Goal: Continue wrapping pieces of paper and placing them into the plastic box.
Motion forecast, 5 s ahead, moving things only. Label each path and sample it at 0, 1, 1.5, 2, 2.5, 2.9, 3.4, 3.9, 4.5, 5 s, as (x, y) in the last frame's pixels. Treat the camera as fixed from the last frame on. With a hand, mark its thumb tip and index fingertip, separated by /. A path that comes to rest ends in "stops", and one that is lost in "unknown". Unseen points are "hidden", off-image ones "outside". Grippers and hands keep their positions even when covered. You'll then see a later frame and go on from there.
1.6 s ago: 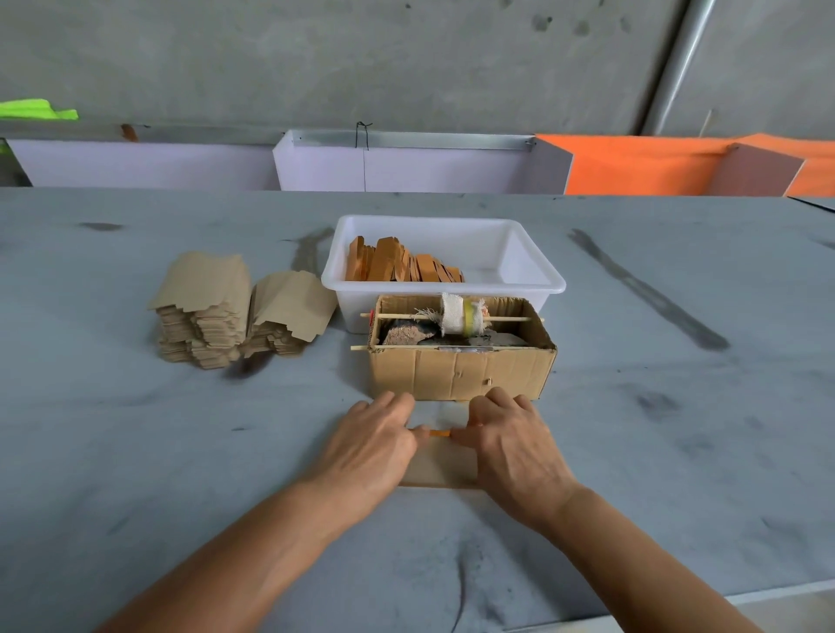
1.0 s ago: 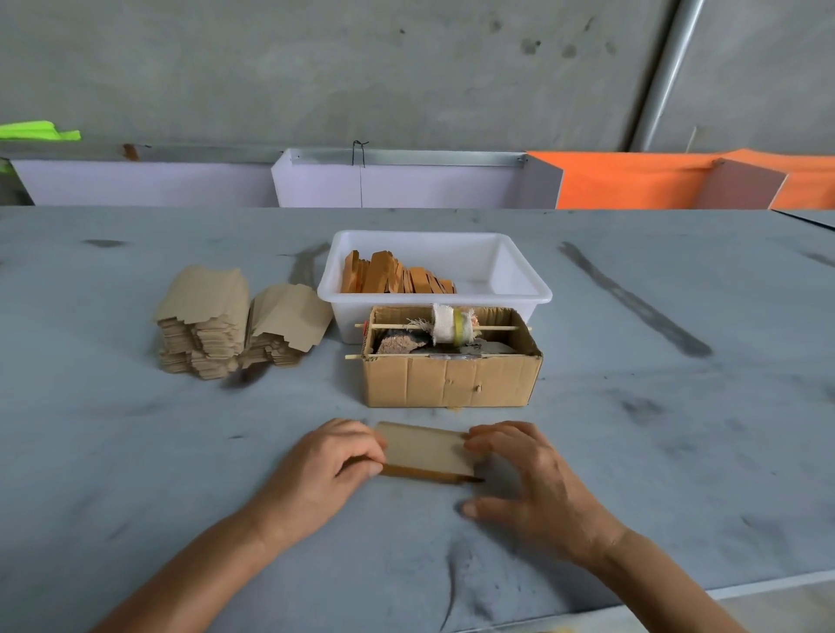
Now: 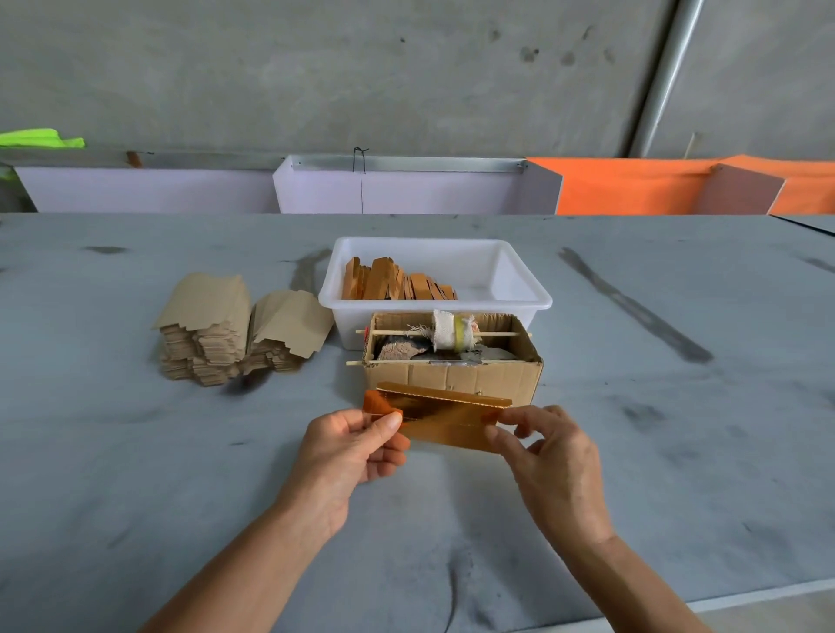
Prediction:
gold foil paper sheet: (440, 418) (432, 405) (434, 405) (440, 409) (438, 403) (450, 402) (460, 423) (458, 435) (442, 431) (453, 421)
left hand: (399, 416)/(399, 425) (402, 421)/(401, 424) (419, 420)/(408, 401) (436, 423)/(399, 396) (419, 407)/(403, 399) (413, 415)/(410, 406) (427, 417)/(434, 421) (433, 433)/(431, 418) (432, 443)/(421, 406) (449, 435)/(438, 415)
right hand: (486, 424)/(489, 420) (475, 424)/(483, 434) (480, 418)/(491, 416) (441, 423)/(456, 417) (464, 416)/(470, 425) (477, 418)/(490, 417) (469, 439)/(460, 418) (458, 447)/(442, 443) (447, 448)/(433, 440) (447, 435)/(452, 450)

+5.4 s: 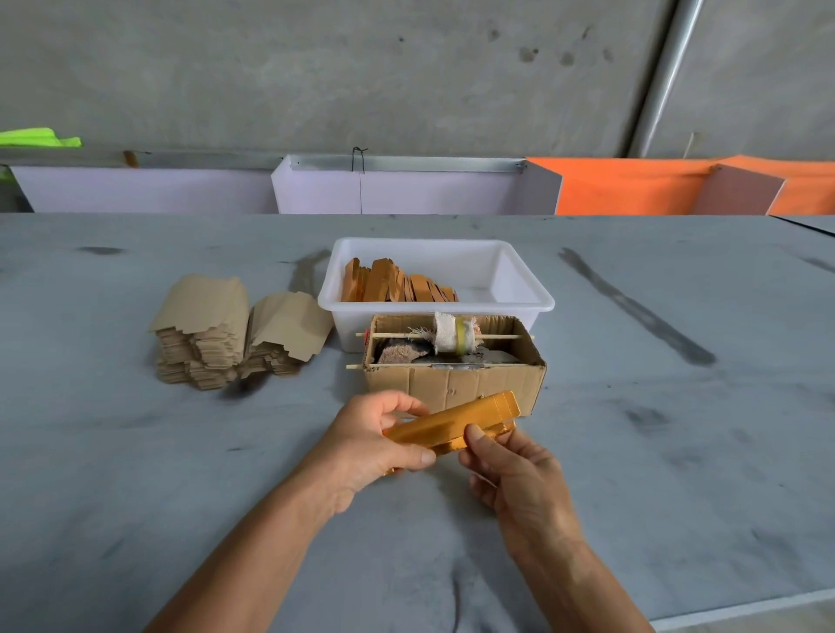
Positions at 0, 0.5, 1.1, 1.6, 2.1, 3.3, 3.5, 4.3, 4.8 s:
gold foil paper sheet: (450, 426) (447, 418) (434, 401) (430, 403) (432, 406) (439, 400) stops
left hand: (435, 461)/(433, 415) (446, 437)/(437, 432) (429, 410)/(423, 406) (423, 412)/(417, 412) (424, 414)/(419, 411) (435, 409)/(427, 399) (443, 405)/(435, 393) (442, 405)/(433, 398) (441, 405)/(431, 403)
right hand: (461, 430)/(470, 438) (460, 428)/(471, 437) (474, 413)/(464, 430) (481, 338)/(482, 348) (467, 356)/(483, 343) (460, 350)/(474, 324) (465, 343)/(481, 325) (469, 369)/(500, 347) (476, 388)/(502, 364)

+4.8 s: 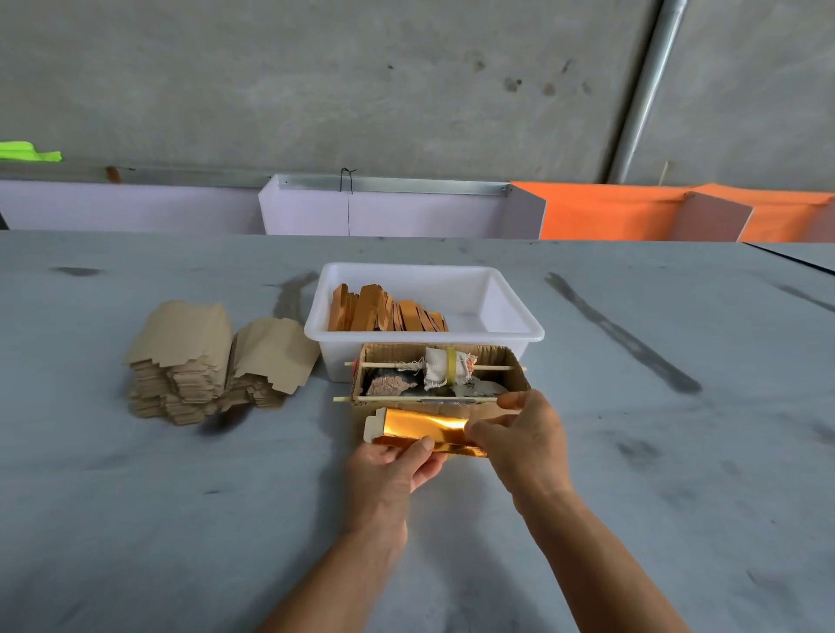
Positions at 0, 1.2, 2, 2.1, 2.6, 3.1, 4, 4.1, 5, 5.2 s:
gold foil paper sheet: (431, 431) (413, 441) (414, 441) (414, 441) (407, 446) (414, 451) (426, 443) (429, 442) (462, 457) (458, 452)
left hand: (432, 441)/(421, 439) (420, 451)/(415, 450) (419, 453)/(416, 455) (420, 452)/(417, 453) (426, 447)/(413, 445) (422, 443)/(408, 444) (430, 430)/(409, 427) (433, 429)/(408, 426) (439, 466)/(423, 458) (429, 466)/(412, 458)
right hand: (467, 423)/(494, 399) (427, 462)/(434, 454) (426, 464)/(427, 448) (426, 463)/(427, 446) (422, 475)/(413, 454) (422, 475)/(458, 436) (429, 465)/(474, 429) (428, 469)/(462, 435) (458, 457)/(473, 466) (451, 456)/(459, 459)

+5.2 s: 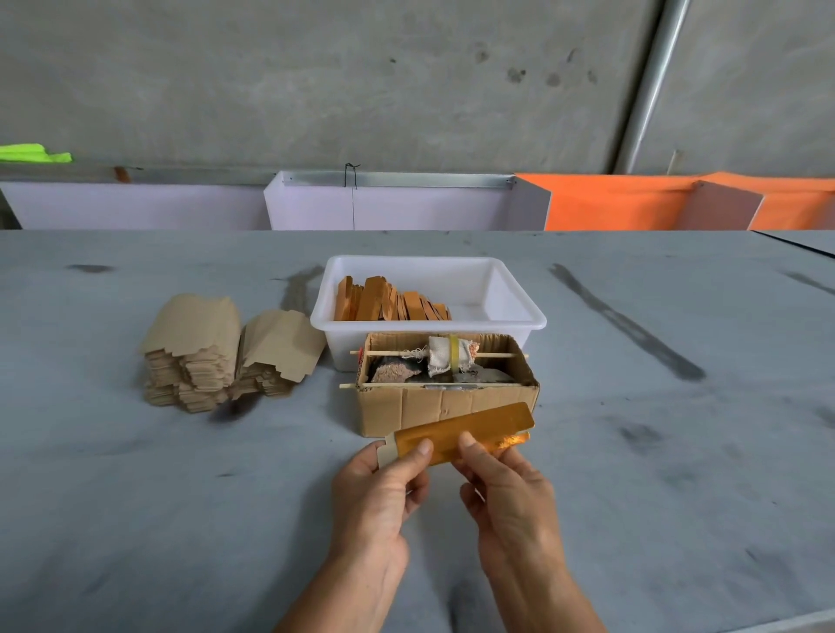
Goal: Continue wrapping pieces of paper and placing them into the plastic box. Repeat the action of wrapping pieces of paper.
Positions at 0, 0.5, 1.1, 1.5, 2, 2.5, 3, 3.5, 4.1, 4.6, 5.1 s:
gold foil paper sheet: (459, 433) (456, 427) (439, 371) (419, 277) (418, 301) (411, 304) stops
gold foil paper sheet: (282, 342) (282, 342) (282, 342) (282, 342) (282, 342) (282, 342) (290, 329) (288, 334) (346, 356) (421, 412) (430, 480)
left hand: (433, 449)/(416, 440) (427, 434)/(415, 426) (410, 376)/(410, 380) (393, 303)/(399, 294) (374, 296)/(392, 281) (305, 318)/(321, 292) (252, 350)/(266, 311) (252, 353)/(264, 327) (297, 343)/(282, 321) (369, 388)/(371, 391) (382, 494)/(377, 503)
right hand: (453, 438)/(461, 440) (458, 424)/(469, 435) (453, 341)/(461, 359) (423, 296)/(421, 294) (436, 299)/(437, 302) (343, 283)/(339, 298) (282, 378)/(285, 353) (284, 381)/(286, 386) (376, 344)/(370, 366) (457, 382)/(463, 391) (474, 491)/(478, 499)

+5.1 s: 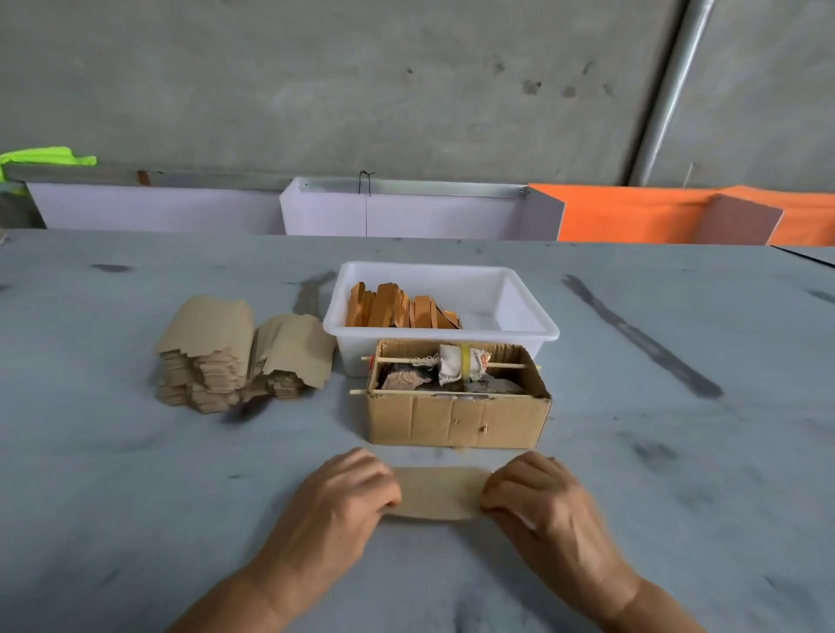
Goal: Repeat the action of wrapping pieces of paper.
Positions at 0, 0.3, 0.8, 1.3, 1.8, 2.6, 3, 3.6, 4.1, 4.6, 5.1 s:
gold foil paper sheet: (438, 492) (439, 508) (438, 506) (437, 508) (441, 507) (437, 507) (438, 508) (433, 513) (430, 510) (437, 515) (436, 515)
left hand: (390, 505)/(385, 513) (412, 550)/(397, 560) (399, 534)/(394, 544) (399, 533)/(391, 544) (418, 540)/(432, 548) (334, 539)/(409, 532) (420, 478)/(418, 444) (424, 494)/(424, 482) (415, 476)/(422, 475) (394, 539)/(390, 536) (402, 484)/(422, 476)
right hand: (483, 505)/(487, 513) (484, 547)/(484, 546) (487, 521)/(491, 525) (485, 525)/(488, 518) (481, 521)/(483, 523) (518, 565)/(481, 552) (508, 528)/(474, 524) (462, 456)/(436, 455) (470, 473)/(459, 478) (482, 527)/(472, 537) (484, 536)/(461, 527)

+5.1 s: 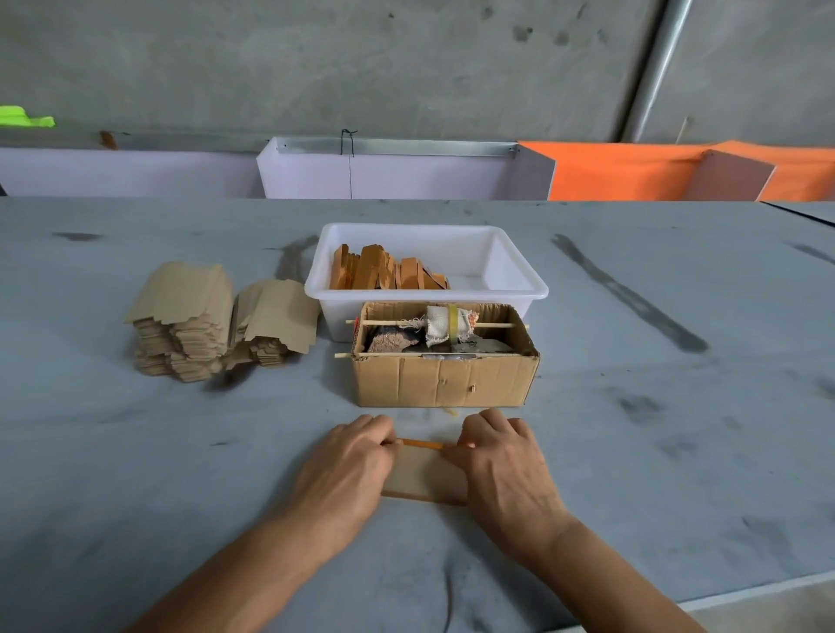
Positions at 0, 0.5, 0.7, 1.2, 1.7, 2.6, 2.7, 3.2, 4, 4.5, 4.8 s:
gold foil paper sheet: (425, 471) (423, 470) (420, 443) (448, 422) (439, 407) (439, 393) (437, 392) (432, 394) (447, 390) stops
left hand: (390, 443)/(411, 435) (376, 513)/(382, 498) (372, 449)/(382, 456) (387, 411)/(369, 384) (406, 401)/(402, 416) (404, 400)/(403, 406) (402, 400)/(401, 405) (403, 404)/(400, 402) (448, 413)/(421, 386) (439, 404)/(419, 389) (400, 387)/(414, 394)
right hand: (472, 489)/(450, 482) (488, 462)/(457, 456) (502, 483)/(479, 439) (497, 425)/(500, 449) (506, 410)/(506, 401) (491, 403)/(485, 419) (489, 404)/(481, 417) (481, 413)/(490, 420) (446, 409)/(465, 411) (460, 404)/(468, 412) (472, 404)/(479, 402)

